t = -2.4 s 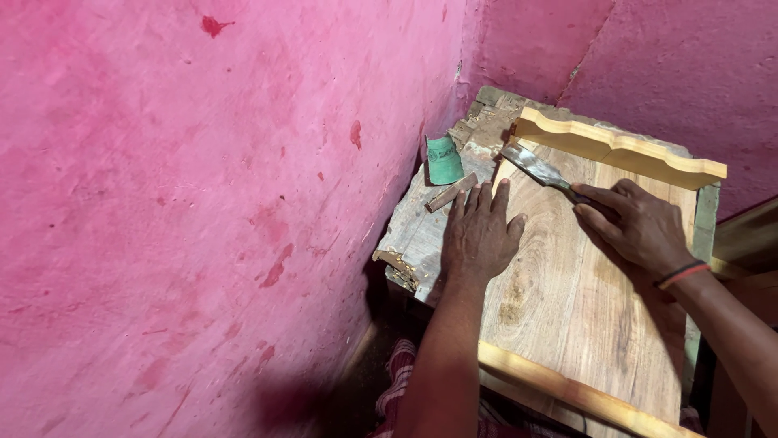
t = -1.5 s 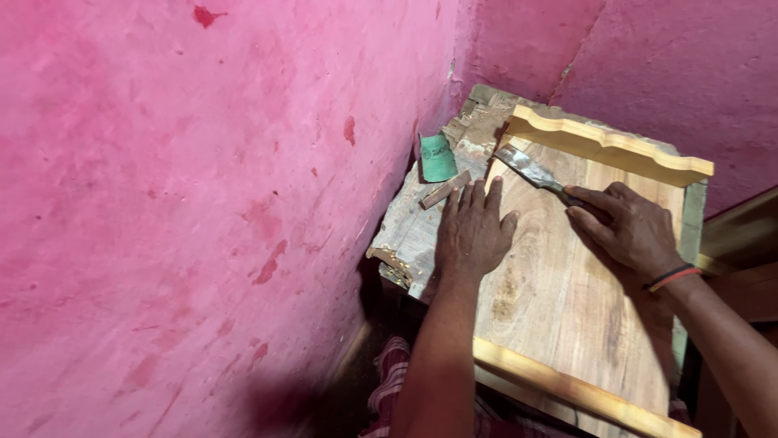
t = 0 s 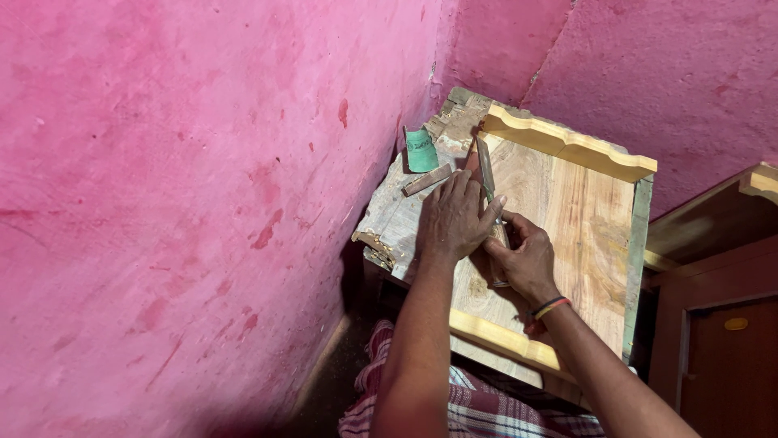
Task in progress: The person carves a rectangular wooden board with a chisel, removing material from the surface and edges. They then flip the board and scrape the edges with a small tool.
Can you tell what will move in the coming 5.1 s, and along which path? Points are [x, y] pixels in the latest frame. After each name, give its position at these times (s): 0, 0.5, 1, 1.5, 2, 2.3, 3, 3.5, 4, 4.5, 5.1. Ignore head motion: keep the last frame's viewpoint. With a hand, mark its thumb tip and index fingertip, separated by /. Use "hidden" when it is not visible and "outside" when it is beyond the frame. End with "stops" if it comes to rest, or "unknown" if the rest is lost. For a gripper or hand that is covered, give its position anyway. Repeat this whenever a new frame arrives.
chisel with wooden handle: [491, 204] [486, 212] [418, 192] [402, 208] [409, 195] [417, 191] [417, 194] [418, 197] [414, 205] stops
small flat brown scraping tool: [427, 180] [427, 180] [427, 180] [427, 180] [427, 180] [427, 180] [427, 180] [427, 180] [455, 180] [535, 203] [557, 215]
left hand: [502, 198]/[475, 195] [492, 199]/[475, 203] [430, 178]/[422, 194] [416, 201]/[401, 201] [425, 185]/[412, 195] [431, 179]/[419, 190] [434, 190]/[409, 176] [443, 190]/[416, 163] [445, 192]/[440, 181] [525, 223]/[518, 220] [524, 226]/[532, 200]
right hand: [487, 239]/[495, 216] [488, 242]/[493, 215] [506, 228]/[502, 213] [503, 232]/[499, 219] [502, 232]/[497, 224] [499, 231]/[493, 224] [501, 231]/[495, 227] [501, 233]/[495, 228] [504, 233]/[497, 228] [540, 209]/[535, 198] [567, 205]/[558, 200]

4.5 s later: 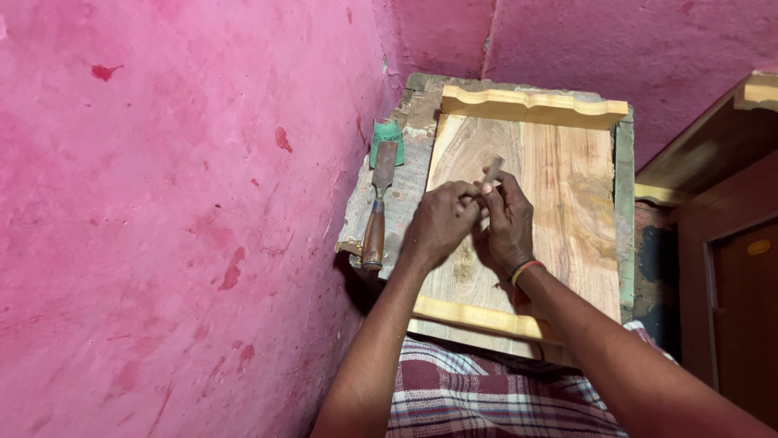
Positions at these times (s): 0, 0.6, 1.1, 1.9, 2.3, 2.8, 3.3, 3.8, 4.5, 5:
wooden board with two scalloped legs: [525, 213] [525, 213] [521, 214] [528, 218] [529, 222] [559, 229] [603, 222] [564, 180] [474, 169] [434, 146]
small flat brown scraping tool: [489, 176] [523, 182] [660, 201] [710, 297] [688, 301] [744, 310] outside hidden hidden [523, 289]
left hand: [476, 201]/[472, 198] [482, 201]/[485, 174] [534, 203]/[500, 165] [633, 378]/[608, 332] [632, 384]/[603, 348] [705, 388]/[661, 341] outside/[716, 332] [699, 402]/[628, 340] [547, 258]/[487, 214] [504, 235]/[425, 174]
right hand: [485, 184]/[484, 173] [515, 172]/[507, 168] [672, 179]/[630, 184] [645, 269]/[634, 275] [625, 274]/[616, 288] [715, 265]/[673, 275] outside/[752, 280] [688, 330]/[635, 285] [522, 303]/[504, 277] [554, 243]/[507, 260]

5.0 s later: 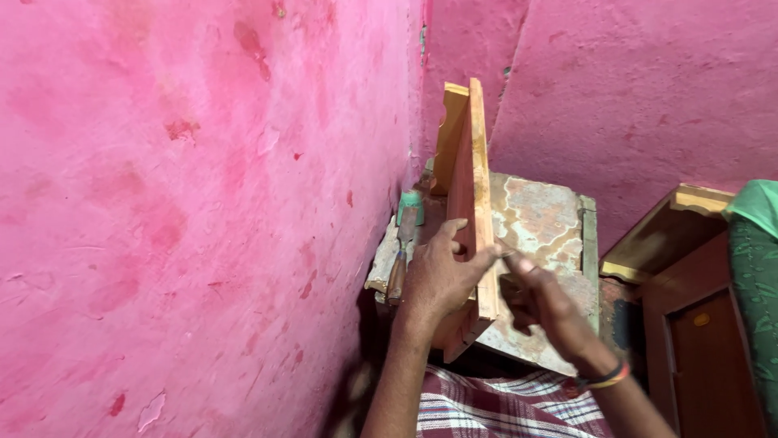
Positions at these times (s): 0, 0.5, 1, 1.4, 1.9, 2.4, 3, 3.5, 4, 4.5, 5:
wooden board with two scalloped legs: [466, 209] [458, 203] [456, 204] [457, 203] [460, 209] [457, 211] [450, 233] [448, 233] [453, 237] [493, 254] [519, 266]
small flat brown scraping tool: [511, 258] [485, 212] [481, 198] [484, 192] [487, 210] [487, 216] [481, 216] [479, 216] [485, 219] [541, 252] [567, 273]
left hand: [502, 251]/[458, 223] [501, 256]/[462, 214] [501, 258]/[464, 208] [501, 261]/[466, 209] [487, 245]/[466, 225] [476, 296]/[462, 288] [463, 301]/[457, 289] [463, 301]/[457, 290] [478, 312]/[468, 297] [561, 360]/[533, 340] [521, 336]/[541, 328]
right hand: [526, 261]/[501, 278] [496, 211]/[486, 202] [490, 196]/[484, 190] [493, 189]/[490, 183] [487, 216]/[485, 195] [480, 219]/[481, 201] [474, 218]/[477, 205] [472, 218]/[475, 202] [476, 222]/[481, 208] [519, 257]/[528, 230] [546, 280]/[550, 252]

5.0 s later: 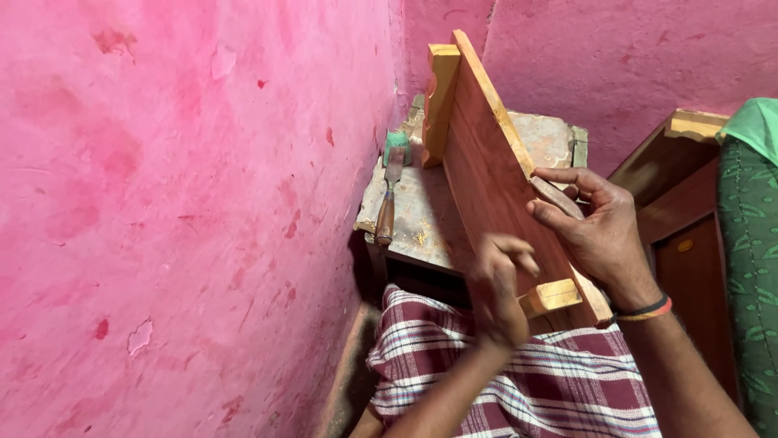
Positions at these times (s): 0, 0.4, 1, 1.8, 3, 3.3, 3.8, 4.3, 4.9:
small flat brown scraping tool: [556, 197] [549, 198] [537, 180] [527, 175] [533, 158] [524, 148] [518, 147] [516, 151] [513, 143]
left hand: [503, 262]/[527, 255] [501, 84]/[451, 80] [498, 83]/[444, 84] [493, 81]/[435, 82] [497, 83]/[447, 84] [499, 80]/[438, 83] [497, 85]/[443, 86] [494, 83]/[440, 83] [497, 80]/[438, 81]
right hand: [534, 207]/[538, 176] [527, 208]/[532, 176] [547, 179]/[543, 170] [536, 173]/[535, 165] [540, 155]/[538, 149] [531, 147]/[532, 141] [526, 148]/[526, 141] [526, 153]/[525, 144] [522, 142]/[522, 134]

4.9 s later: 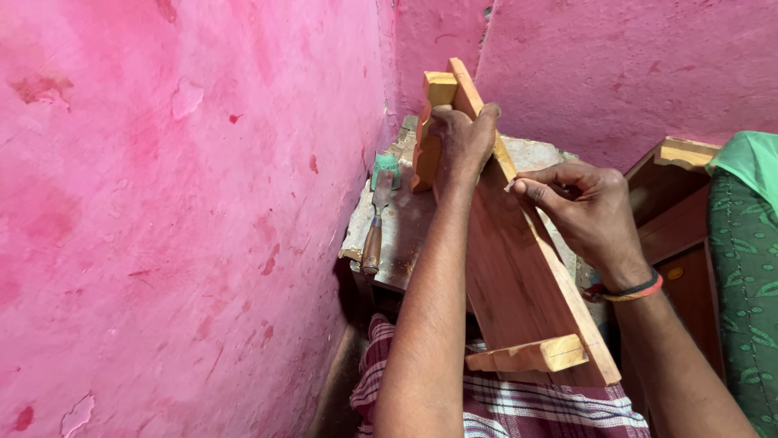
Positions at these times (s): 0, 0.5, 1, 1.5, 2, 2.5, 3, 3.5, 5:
small flat brown scraping tool: [513, 186] [539, 239] [509, 186] [522, 210] [535, 250] [504, 194] [507, 196] [528, 232] [491, 170]
right hand: [523, 186]/[523, 176] [551, 246]/[550, 234] [520, 187]/[520, 180] [534, 215]/[533, 208] [550, 256]/[546, 246] [514, 193]/[516, 191] [518, 199]/[516, 196] [542, 238]/[542, 235] [501, 172]/[502, 177]

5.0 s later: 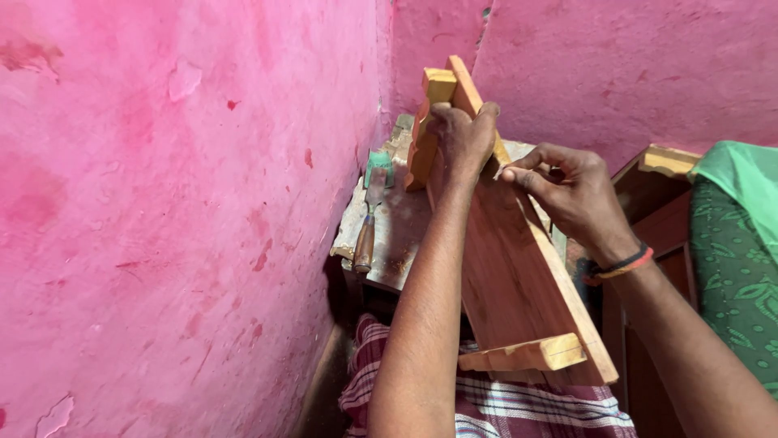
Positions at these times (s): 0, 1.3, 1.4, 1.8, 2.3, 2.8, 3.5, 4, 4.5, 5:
small flat brown scraping tool: [501, 172] [501, 170] [502, 176] [538, 226] [513, 181] [519, 190] [508, 164] [520, 178] [530, 179] [524, 183]
left hand: [492, 110]/[435, 104] [495, 115]/[442, 108] [495, 114]/[442, 110] [502, 110]/[439, 104] [507, 114]/[457, 103] [510, 113]/[457, 102] [509, 107]/[456, 100] [510, 111]/[459, 100] [509, 109]/[455, 99] [501, 109]/[445, 102]
right hand: [512, 174]/[512, 179] [510, 171]/[511, 173] [509, 178]/[513, 181] [553, 228]/[546, 227] [527, 185]/[525, 181] [535, 195]/[529, 196] [522, 168]/[523, 169] [531, 185]/[530, 183] [540, 182]/[541, 183] [533, 190]/[536, 189]

